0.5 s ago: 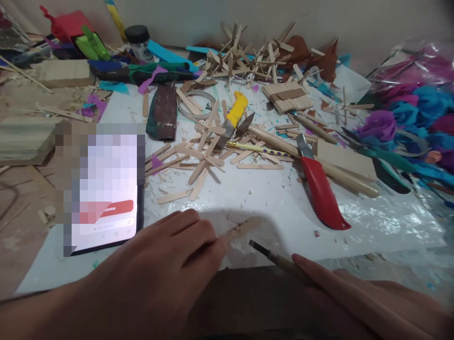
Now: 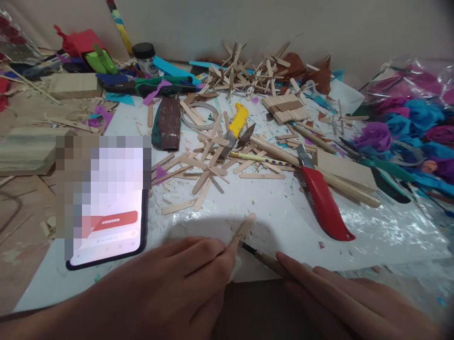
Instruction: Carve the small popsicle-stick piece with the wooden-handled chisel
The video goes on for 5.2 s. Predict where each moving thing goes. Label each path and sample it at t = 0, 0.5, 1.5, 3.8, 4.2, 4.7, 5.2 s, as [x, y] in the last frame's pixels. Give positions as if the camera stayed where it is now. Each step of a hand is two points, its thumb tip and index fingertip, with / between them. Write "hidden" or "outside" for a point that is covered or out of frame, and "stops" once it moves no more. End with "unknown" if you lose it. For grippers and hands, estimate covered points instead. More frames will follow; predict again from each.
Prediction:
wooden-handled chisel: hidden [277, 267] [278, 264] [311, 242] [309, 245] [311, 247] [314, 245]
small popsicle-stick piece: [242, 231] [241, 231] [240, 230] [239, 250] stops
left hand: [220, 283]/[228, 279] [222, 281]/[231, 276] [226, 283]/[233, 273] [221, 255]/[227, 261] [244, 277]/[242, 264] [205, 253]/[214, 285] [211, 250]/[224, 272]

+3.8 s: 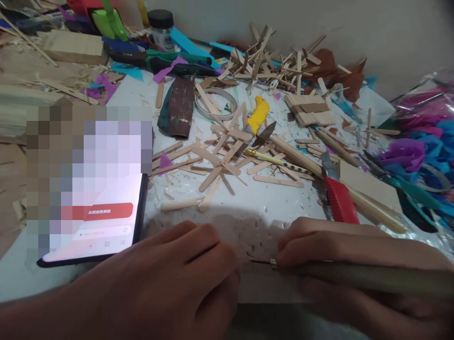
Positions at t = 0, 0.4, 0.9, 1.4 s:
wooden-handled chisel: [348, 275] [339, 275] [339, 277] [347, 277]
left hand: [230, 273]/[232, 276] [253, 300]/[249, 281] [208, 264]/[214, 303] [216, 262]/[227, 288]
right hand: [301, 264]/[282, 263] [289, 265]/[281, 266] [290, 285]/[285, 256] [285, 280]/[271, 269]

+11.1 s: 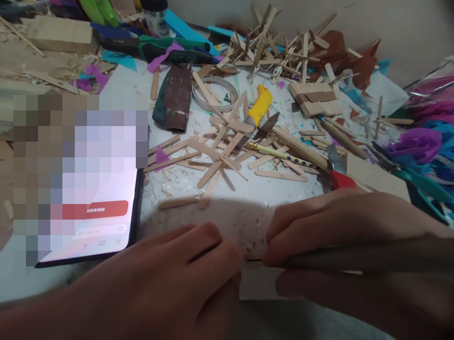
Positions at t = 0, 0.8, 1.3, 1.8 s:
wooden-handled chisel: [344, 257] [342, 245] [340, 236] [330, 218]
left hand: [229, 261]/[215, 301] [215, 254]/[230, 291] [215, 257]/[228, 299] [216, 248]/[227, 292]

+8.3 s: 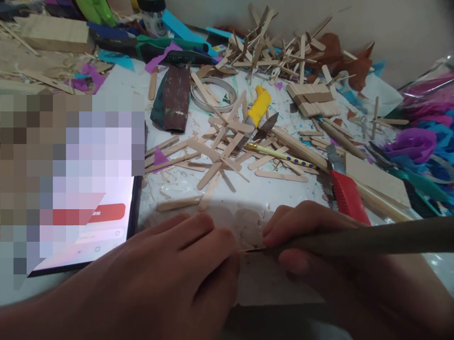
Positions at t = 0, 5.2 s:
small popsicle-stick piece: [245, 253] [256, 255]
left hand: [217, 259]/[215, 287] [221, 257]/[228, 291]

